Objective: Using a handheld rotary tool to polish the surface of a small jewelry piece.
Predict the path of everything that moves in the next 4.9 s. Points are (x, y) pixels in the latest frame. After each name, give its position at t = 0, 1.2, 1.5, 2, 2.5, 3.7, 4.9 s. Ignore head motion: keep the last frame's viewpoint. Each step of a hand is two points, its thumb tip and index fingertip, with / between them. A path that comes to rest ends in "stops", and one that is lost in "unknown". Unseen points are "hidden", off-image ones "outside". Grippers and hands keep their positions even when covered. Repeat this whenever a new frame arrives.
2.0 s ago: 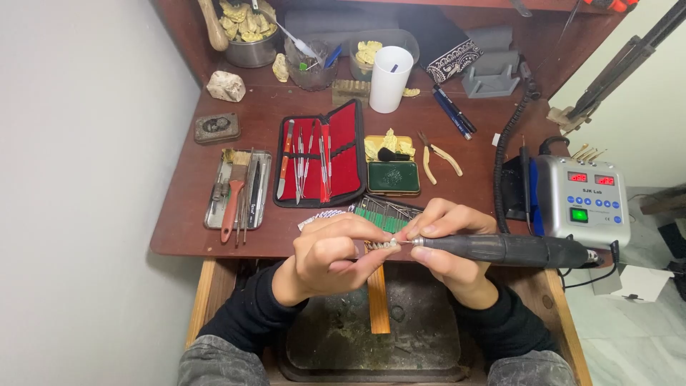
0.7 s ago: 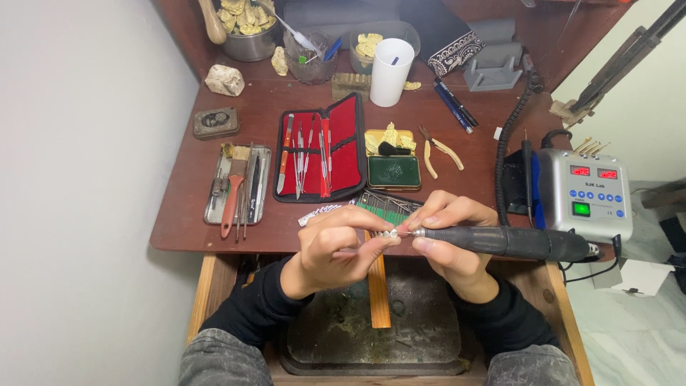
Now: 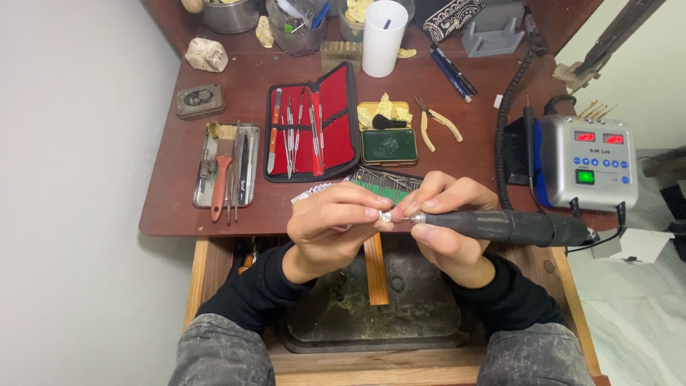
black rotary tool handpiece: (502, 227) (502, 233) (502, 233) (503, 234) (505, 235) (503, 247) (502, 246)
left hand: (390, 222)/(377, 223) (390, 221)/(384, 225) (389, 221)/(383, 225) (390, 221)/(384, 226) (392, 221)/(384, 225) (394, 215)/(387, 210) (391, 216)/(384, 211)

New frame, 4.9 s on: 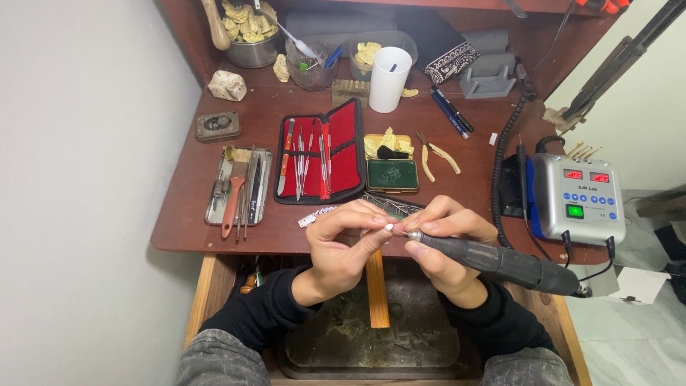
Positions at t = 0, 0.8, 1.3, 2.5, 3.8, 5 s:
black rotary tool handpiece: (495, 261) (510, 268) (506, 266) (503, 266) (503, 265) (507, 253)
small silver jewelry piece (teeth grill): (387, 227) (384, 229) (391, 226) (379, 237) stops
left hand: (392, 231)/(386, 226) (395, 233)/(387, 219) (388, 222)/(389, 234) (393, 231)/(364, 229) (390, 231)/(361, 234) (393, 242)/(355, 227)

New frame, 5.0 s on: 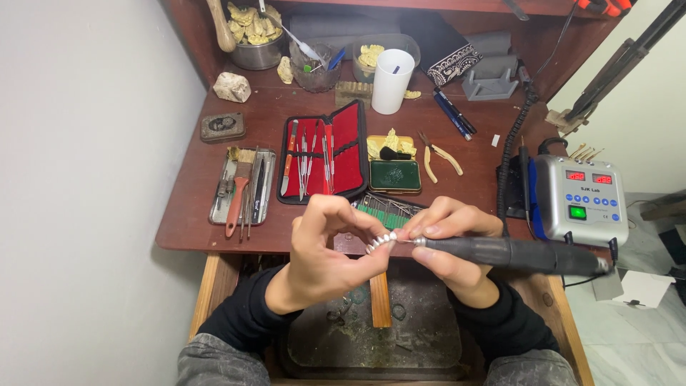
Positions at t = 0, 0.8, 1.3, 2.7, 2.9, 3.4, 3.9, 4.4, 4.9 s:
black rotary tool handpiece: (508, 252) (506, 239) stops
left hand: (395, 240)/(357, 225) (391, 248)/(358, 209) (392, 248)/(362, 212) (393, 245)/(362, 217) (394, 245)/(362, 218) (393, 245)/(363, 214) stops

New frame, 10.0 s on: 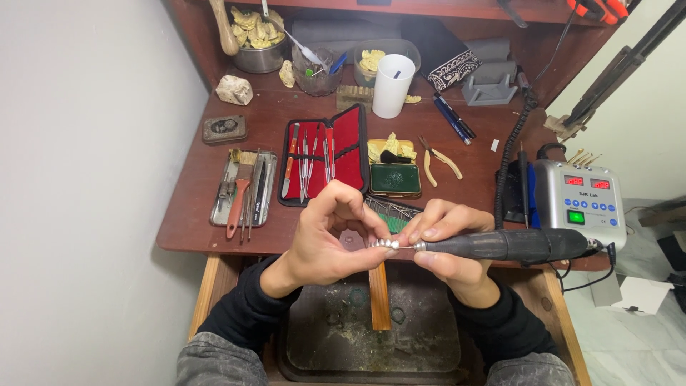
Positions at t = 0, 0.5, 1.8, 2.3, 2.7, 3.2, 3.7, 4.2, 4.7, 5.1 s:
black rotary tool handpiece: (505, 244) (506, 244) (507, 242) (508, 246) (510, 249) (511, 252) (512, 252) (511, 253) (513, 256) (518, 269)
small silver jewelry piece (teeth grill): (386, 243) (386, 243) (384, 242) (385, 240) (387, 238) (391, 239) (392, 241) (393, 242) (399, 230) (399, 231)
left hand: (394, 251)/(363, 217) (393, 247)/(365, 220) (390, 239)/(363, 227) (392, 238)/(365, 228) (397, 237)/(366, 232) (398, 239)/(364, 240) (399, 242)/(364, 245) (400, 240)/(369, 245) (406, 243)/(395, 240) (400, 245)/(391, 223)
right hand: (415, 258)/(428, 242) (415, 257)/(429, 240) (416, 253)/(429, 237) (415, 256)/(431, 240) (417, 254)/(432, 239) (418, 252)/(434, 238) (421, 255)/(436, 240) (422, 254)/(437, 241) (425, 256)/(442, 240) (425, 259)/(444, 244)

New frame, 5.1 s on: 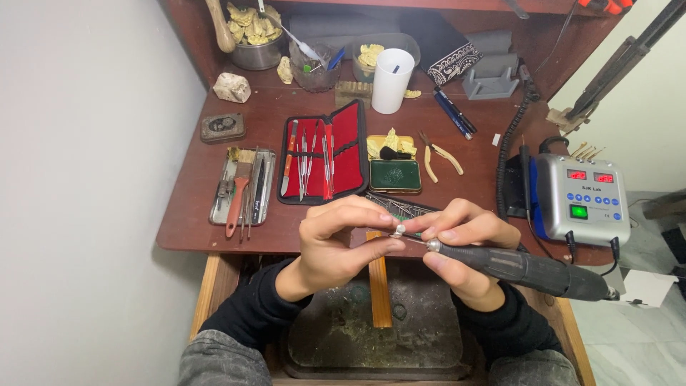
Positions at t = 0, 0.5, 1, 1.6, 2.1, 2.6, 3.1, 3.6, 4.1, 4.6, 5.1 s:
black rotary tool handpiece: (519, 268) (511, 286) (507, 283) (509, 285) (506, 283) (508, 280) (524, 261) (529, 280) (505, 287) (499, 288) (493, 297)
small silver jewelry piece (teeth grill): (398, 231) (394, 236) (394, 245) (394, 246) (394, 246) (395, 244) (400, 243) (416, 258) (421, 264) (417, 268) (412, 273)
left hand: (399, 244)/(390, 222) (407, 242)/(395, 228) (410, 248)/(394, 239) (409, 246)/(396, 242) (409, 243)/(399, 241) (409, 244)/(398, 240) (407, 256)/(399, 236) (418, 271)/(406, 254) (409, 273)/(408, 261) (404, 274)/(405, 263) (398, 273)/(401, 266)
right hand: (424, 258)/(444, 242) (416, 262)/(436, 248) (411, 268)/(432, 253) (411, 268)/(431, 254) (412, 265)/(430, 250) (412, 264)/(433, 250) (446, 247)/(464, 235) (482, 261)/(479, 240) (419, 277)/(466, 251) (416, 279)/(462, 256) (411, 282)/(457, 263)

